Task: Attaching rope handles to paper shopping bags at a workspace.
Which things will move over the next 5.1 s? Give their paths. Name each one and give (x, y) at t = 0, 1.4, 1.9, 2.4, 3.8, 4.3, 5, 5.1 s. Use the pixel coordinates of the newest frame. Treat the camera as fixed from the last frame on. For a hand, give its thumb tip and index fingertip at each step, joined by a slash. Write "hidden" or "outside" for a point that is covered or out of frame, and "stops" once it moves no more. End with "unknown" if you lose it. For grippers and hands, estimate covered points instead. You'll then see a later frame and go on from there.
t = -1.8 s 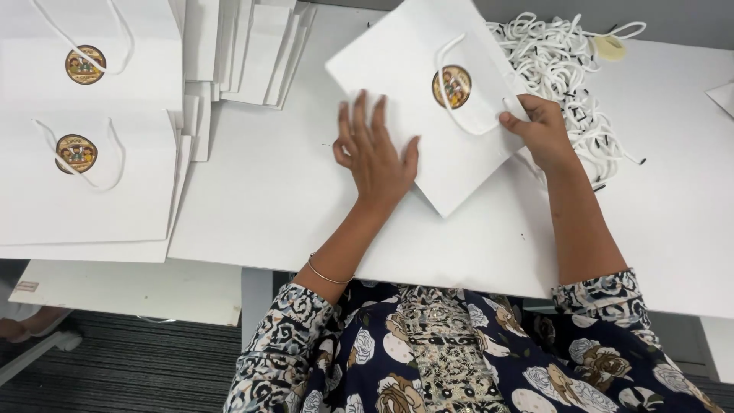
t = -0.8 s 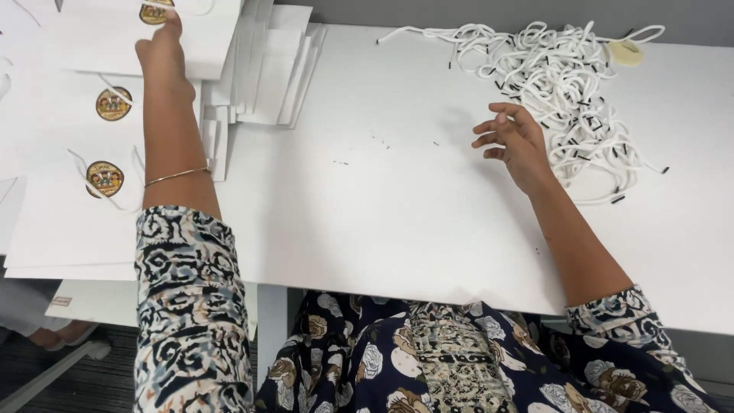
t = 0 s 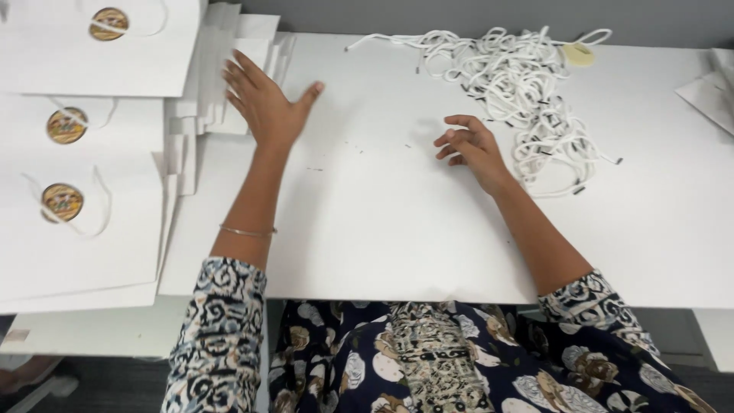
white paper bag with round logo: hidden outside outside outside (468, 125) (411, 211) stops
stack of flat white paper bags: (713, 98) outside outside outside (627, 129) stops
white rope handle with black tips: hidden hidden hidden hidden hidden hidden (483, 105) (499, 113)
left hand: (322, 86)/(233, 53) (453, 211)/(431, 171) (455, 210)/(434, 172) (456, 208)/(436, 169) (478, 214)/(467, 162) (390, 213)/(352, 156) (392, 207)/(358, 156) (392, 206)/(358, 156)
right hand: (450, 131)/(447, 122) outside outside (708, 159)/(711, 160) (570, 110)/(573, 98) (483, 122)/(483, 119) (495, 99)/(492, 96) (520, 77)/(513, 75)

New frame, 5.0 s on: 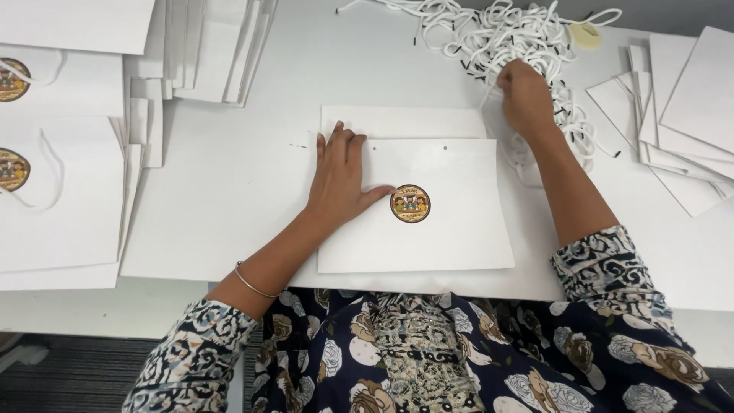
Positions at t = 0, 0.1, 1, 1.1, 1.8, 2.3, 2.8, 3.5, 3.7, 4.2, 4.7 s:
white rope handle with black tips: (491, 92) (508, 101) (371, 205) (373, 209) (377, 219) (377, 228) (374, 228) stops
left hand: (393, 193)/(360, 137) (392, 191)/(360, 137) (391, 185)/(363, 134) (392, 182)/(363, 134) (393, 183)/(362, 133) (375, 167)/(364, 136) (366, 155)/(363, 147) stops
right hand: (504, 85)/(501, 82) (533, 64)/(527, 61) (398, 135)/(388, 129) (393, 138)/(387, 132) (383, 149)/(385, 147) (376, 151)/(385, 153) (378, 156)/(382, 156) (375, 157)/(375, 143) (377, 159)/(384, 134) (375, 166)/(379, 162) (375, 159)/(380, 159)

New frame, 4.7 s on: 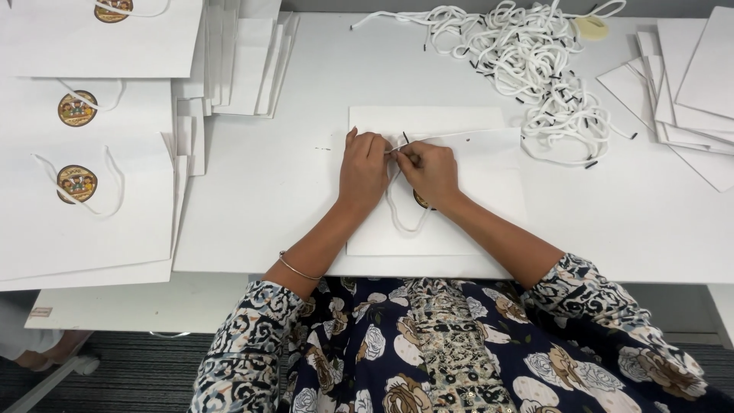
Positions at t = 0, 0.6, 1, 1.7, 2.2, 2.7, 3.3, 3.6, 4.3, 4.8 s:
white rope handle with black tips: (397, 219) (407, 239) (413, 219) (462, 222) (464, 230) (460, 233) (464, 209) stops
left hand: (388, 152)/(386, 150) (381, 156)/(392, 142) (402, 163)/(405, 142) (462, 242)/(438, 142) (477, 230)/(440, 139) (478, 226)/(441, 138) (479, 221)/(441, 139) (478, 222)/(441, 141) (479, 220)/(442, 138) (479, 216)/(443, 135)
right hand: (398, 156)/(402, 155) (415, 172)/(414, 176) (422, 162)/(418, 175) (475, 138)/(488, 145) (474, 172)/(476, 167) (514, 252)/(512, 236) (486, 150)/(475, 148) (494, 153)/(483, 149) (472, 142)/(467, 134) (475, 141)/(470, 133)

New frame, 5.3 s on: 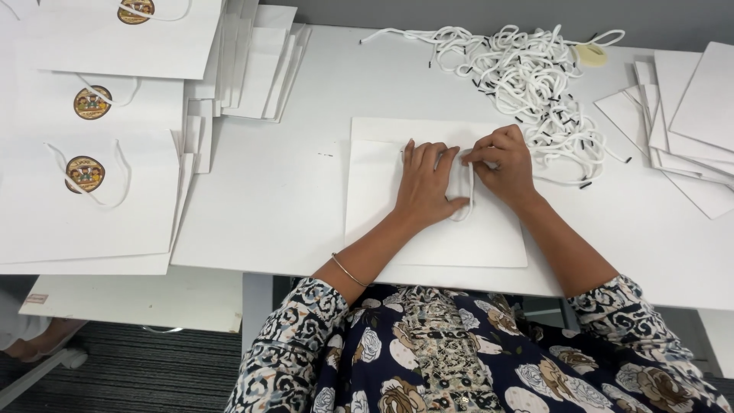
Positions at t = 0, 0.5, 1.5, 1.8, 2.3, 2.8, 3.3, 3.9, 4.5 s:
white rope handle with black tips: (462, 219) (457, 219) (456, 217) (458, 206) (466, 196) (455, 215) (455, 218) (459, 225) (463, 230)
left hand: (468, 205)/(454, 150) (446, 169)/(451, 161) (446, 171)/(453, 163) (448, 170)/(452, 164) (454, 197)/(435, 152) (434, 186)/(420, 155) (425, 169)/(423, 161) (417, 183)/(438, 160) (427, 194)/(437, 160)
right hand: (473, 160)/(466, 157) (469, 161)/(477, 158) (466, 180)/(471, 153) (474, 164)/(473, 156) (491, 168)/(496, 166) (462, 184)/(461, 144) (468, 172)/(464, 163) (471, 174)/(473, 167) (541, 145)/(537, 130)

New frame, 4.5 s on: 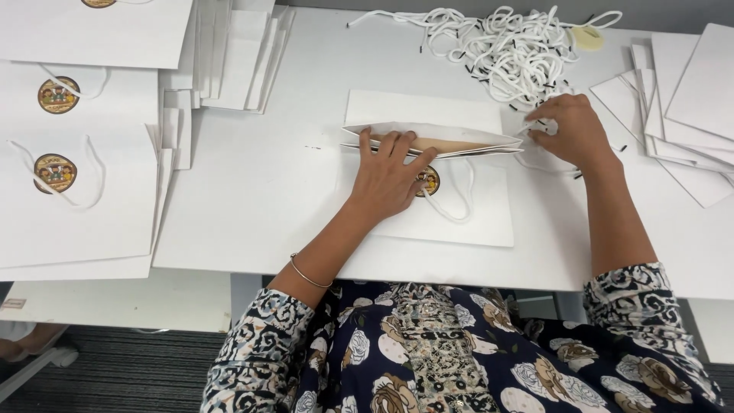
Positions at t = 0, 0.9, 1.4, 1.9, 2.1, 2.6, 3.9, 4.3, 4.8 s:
white rope handle with black tips: (458, 220) (452, 231) (451, 232) (451, 235) (455, 234) (458, 231) stops
white rope handle with black tips: (534, 128) (493, 85) (484, 111) (480, 140) (472, 129) (422, 125) (399, 132) (395, 136) (391, 129)
left hand: (421, 183)/(431, 149) (419, 189)/(432, 158) (411, 180)/(433, 163) (427, 192)/(435, 161) (428, 194)/(432, 159) stops
right hand: (537, 131)/(533, 116) (513, 53)/(506, 52) (479, 111)/(473, 101) (444, 139)/(448, 132) (434, 117)/(433, 107) (398, 117)/(394, 117) (398, 140)/(384, 130) (401, 143)/(386, 138) (394, 134)/(388, 137)

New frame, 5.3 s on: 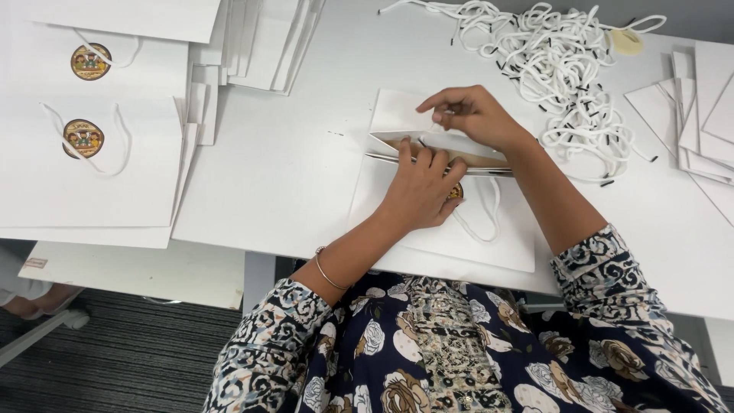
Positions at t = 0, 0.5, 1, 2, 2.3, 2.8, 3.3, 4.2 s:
white rope handle with black tips: (434, 124) (464, 88) (453, 106) (456, 118) (450, 125) (453, 126) (453, 124) (454, 130)
left hand: (457, 199)/(457, 164) (454, 198)/(478, 161) (478, 191)/(476, 174) (472, 187)/(480, 172) (472, 186)/(476, 175) (472, 185)/(479, 173) (472, 184)/(475, 176) (470, 186)/(478, 171)
right hand: (437, 122)/(422, 111) (484, 56)/(478, 49) (478, 93)/(475, 74) (500, 129)/(495, 118) (504, 139)/(493, 127) (508, 139)/(503, 131) (508, 137)/(505, 131) (506, 166)/(508, 138)

